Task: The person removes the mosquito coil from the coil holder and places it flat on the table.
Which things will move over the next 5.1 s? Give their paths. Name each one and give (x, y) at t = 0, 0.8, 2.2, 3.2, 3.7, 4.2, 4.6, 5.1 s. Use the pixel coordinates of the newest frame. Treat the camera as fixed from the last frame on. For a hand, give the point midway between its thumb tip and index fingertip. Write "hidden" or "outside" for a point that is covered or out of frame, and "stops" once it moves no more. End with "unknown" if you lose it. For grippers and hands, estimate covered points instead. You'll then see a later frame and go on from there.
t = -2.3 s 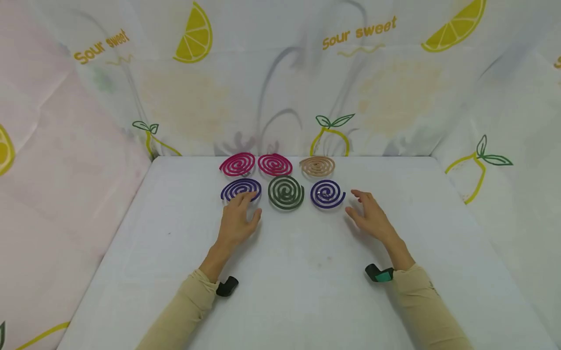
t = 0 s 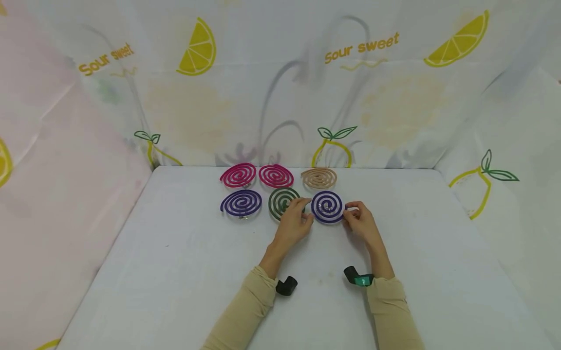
purple mosquito coil: (328, 206) (327, 207) (316, 207) (294, 213) (287, 218) (276, 223) (264, 226) (252, 231)
left hand: (308, 208) (311, 210) (294, 202) (273, 208) (266, 210) (255, 217) (243, 221) (230, 226)
right hand: (341, 210) (341, 210) (328, 208) (308, 214) (300, 217) (290, 224) (278, 227) (266, 231)

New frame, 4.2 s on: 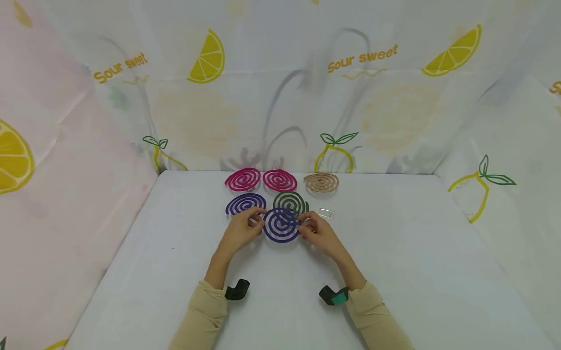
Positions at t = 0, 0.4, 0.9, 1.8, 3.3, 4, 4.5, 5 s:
purple mosquito coil: (280, 225) (269, 228) (258, 232) (245, 238) (242, 241) stops
left hand: (261, 219) (249, 222) (236, 227) (223, 235) (222, 237) (223, 237) (216, 227) (221, 217)
right hand: (294, 225) (283, 228) (271, 232) (259, 238) (254, 241) (254, 242) (255, 241) (258, 239)

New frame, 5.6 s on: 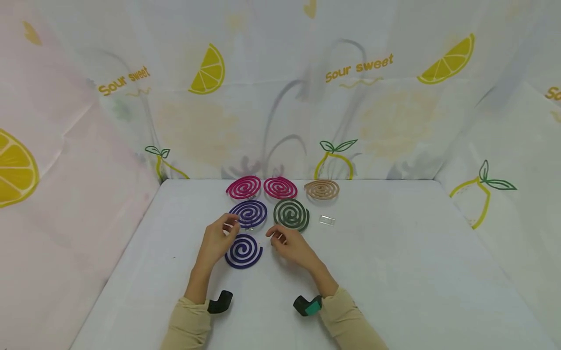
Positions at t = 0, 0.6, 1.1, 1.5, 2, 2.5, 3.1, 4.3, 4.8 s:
left hand: (234, 223) (245, 221) (251, 220) (256, 219) (263, 218) (269, 220) stops
right hand: (265, 239) (279, 230) (288, 225) (293, 220) (301, 216) stops

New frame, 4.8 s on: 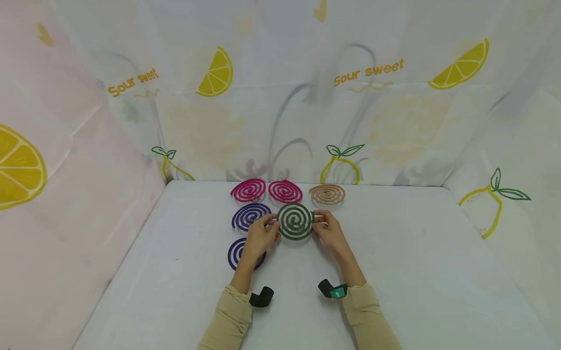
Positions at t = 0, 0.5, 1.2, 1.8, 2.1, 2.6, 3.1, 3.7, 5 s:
green mosquito coil: (295, 221) (294, 223) (294, 227) (293, 229) (292, 231) (293, 234) (292, 238) (290, 242) (288, 250)
left hand: (274, 220) (272, 219) (273, 224) (272, 226) (271, 227) (272, 230) (270, 233) (269, 237) (268, 242)
right hand: (309, 219) (308, 220) (308, 222) (307, 225) (306, 226) (308, 229) (307, 232) (305, 236) (302, 246)

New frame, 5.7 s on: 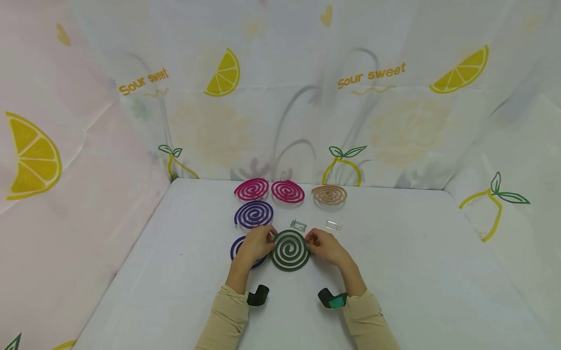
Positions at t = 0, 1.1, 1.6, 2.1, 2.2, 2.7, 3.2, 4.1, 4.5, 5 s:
left hand: (270, 242) (273, 236) (258, 214) (233, 207) (231, 207) (230, 212) stops
right hand: (303, 244) (302, 243) (299, 234) (290, 226) (288, 226) (280, 224) (273, 219) (269, 216) stops

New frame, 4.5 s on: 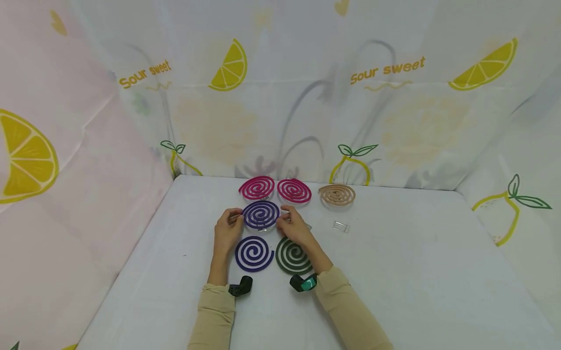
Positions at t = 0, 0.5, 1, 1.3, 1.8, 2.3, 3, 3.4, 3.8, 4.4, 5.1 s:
purple mosquito coil: (260, 214) (261, 215) (261, 215) (261, 214) (262, 214) (261, 214) (261, 217) (261, 216) (261, 218) (267, 219) (274, 221)
left hand: (237, 214) (237, 215) (238, 215) (238, 215) (237, 214) (237, 214) (236, 214) (235, 213) (236, 212) (242, 214) (249, 216)
right hand: (274, 214) (273, 215) (274, 216) (274, 216) (273, 215) (274, 215) (274, 217) (274, 216) (276, 217) (281, 218) (289, 221)

